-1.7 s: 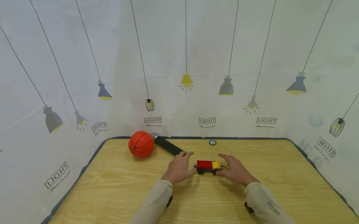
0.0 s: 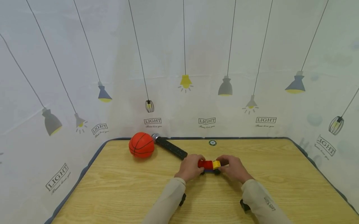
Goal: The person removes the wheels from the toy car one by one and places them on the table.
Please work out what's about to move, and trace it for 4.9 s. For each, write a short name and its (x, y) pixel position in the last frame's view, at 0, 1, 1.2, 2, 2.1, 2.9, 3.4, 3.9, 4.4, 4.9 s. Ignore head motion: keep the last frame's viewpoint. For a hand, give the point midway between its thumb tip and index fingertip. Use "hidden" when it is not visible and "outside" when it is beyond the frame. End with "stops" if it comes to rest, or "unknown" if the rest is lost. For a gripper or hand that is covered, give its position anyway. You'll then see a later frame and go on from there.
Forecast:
black toy wheel: (217, 172) (220, 167) (221, 165) (215, 154) (214, 154) (213, 154) (213, 154) (213, 154) (214, 155) (212, 150)
black toy wheel: hidden (208, 179) (210, 178) (212, 171) (212, 170) (212, 170) (211, 170) (211, 171) (209, 166) (207, 167)
left hand: (204, 162) (212, 163) (214, 159) (211, 152) (211, 152) (211, 152) (211, 152) (210, 152) (209, 152) (208, 151)
right hand: (216, 161) (214, 157) (213, 155) (216, 150) (215, 150) (212, 150) (212, 151) (212, 151) (213, 154) (211, 147)

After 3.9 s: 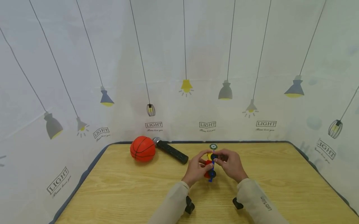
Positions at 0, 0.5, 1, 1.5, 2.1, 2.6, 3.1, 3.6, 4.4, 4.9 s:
red, yellow and blue toy car: (210, 167) (209, 167) (209, 166) (206, 165) (207, 165) (207, 164) (207, 164) (206, 163) stops
black toy wheel: (214, 157) (215, 158) (212, 153) (219, 153) (227, 158) (230, 159) stops
left hand: (211, 155) (210, 156) (208, 154) (206, 153) (206, 152) (207, 152) (206, 152) stops
right hand: (212, 154) (214, 157) (212, 151) (219, 149) (227, 155) (229, 156) (229, 157) (231, 158) (229, 156) (223, 155)

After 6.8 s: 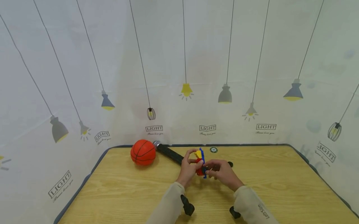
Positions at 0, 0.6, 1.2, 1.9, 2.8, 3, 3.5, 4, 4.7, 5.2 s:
black toy wheel: (204, 170) (205, 171) (205, 172) (205, 173) (208, 168) (210, 167) (220, 165) (228, 163) (237, 163) (239, 165)
right hand: (204, 166) (203, 166) (202, 169) (202, 171) (205, 164) (209, 163) (218, 161) (228, 159) (237, 160) (238, 161)

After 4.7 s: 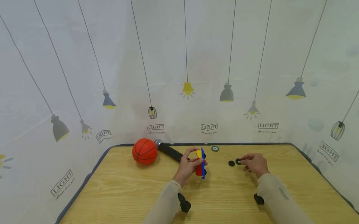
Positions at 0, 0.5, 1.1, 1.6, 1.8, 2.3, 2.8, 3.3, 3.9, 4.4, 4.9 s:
right hand: (239, 159) (240, 160) (238, 161) (238, 161) (239, 161) (236, 157) (229, 150) (213, 149) (208, 151) stops

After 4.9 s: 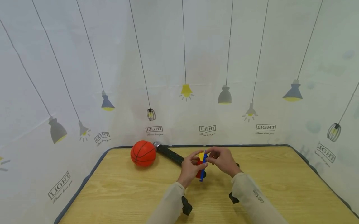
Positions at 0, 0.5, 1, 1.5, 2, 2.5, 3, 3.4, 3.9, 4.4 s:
black toy wheel: (204, 174) (206, 173) (207, 172) (205, 174) (205, 173) (204, 166) (203, 158) (205, 156) (206, 160) (206, 161)

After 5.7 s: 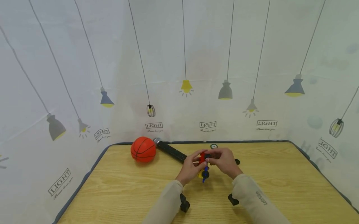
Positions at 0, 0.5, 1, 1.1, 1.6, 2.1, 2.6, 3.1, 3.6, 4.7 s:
black toy wheel: (208, 157) (211, 160) (211, 156) (212, 157) (215, 156) (222, 155) (231, 154) (239, 157) (243, 161) (244, 163)
right hand: (205, 154) (207, 158) (210, 152) (211, 152) (214, 151) (221, 150) (230, 149) (238, 153) (244, 157) (244, 160)

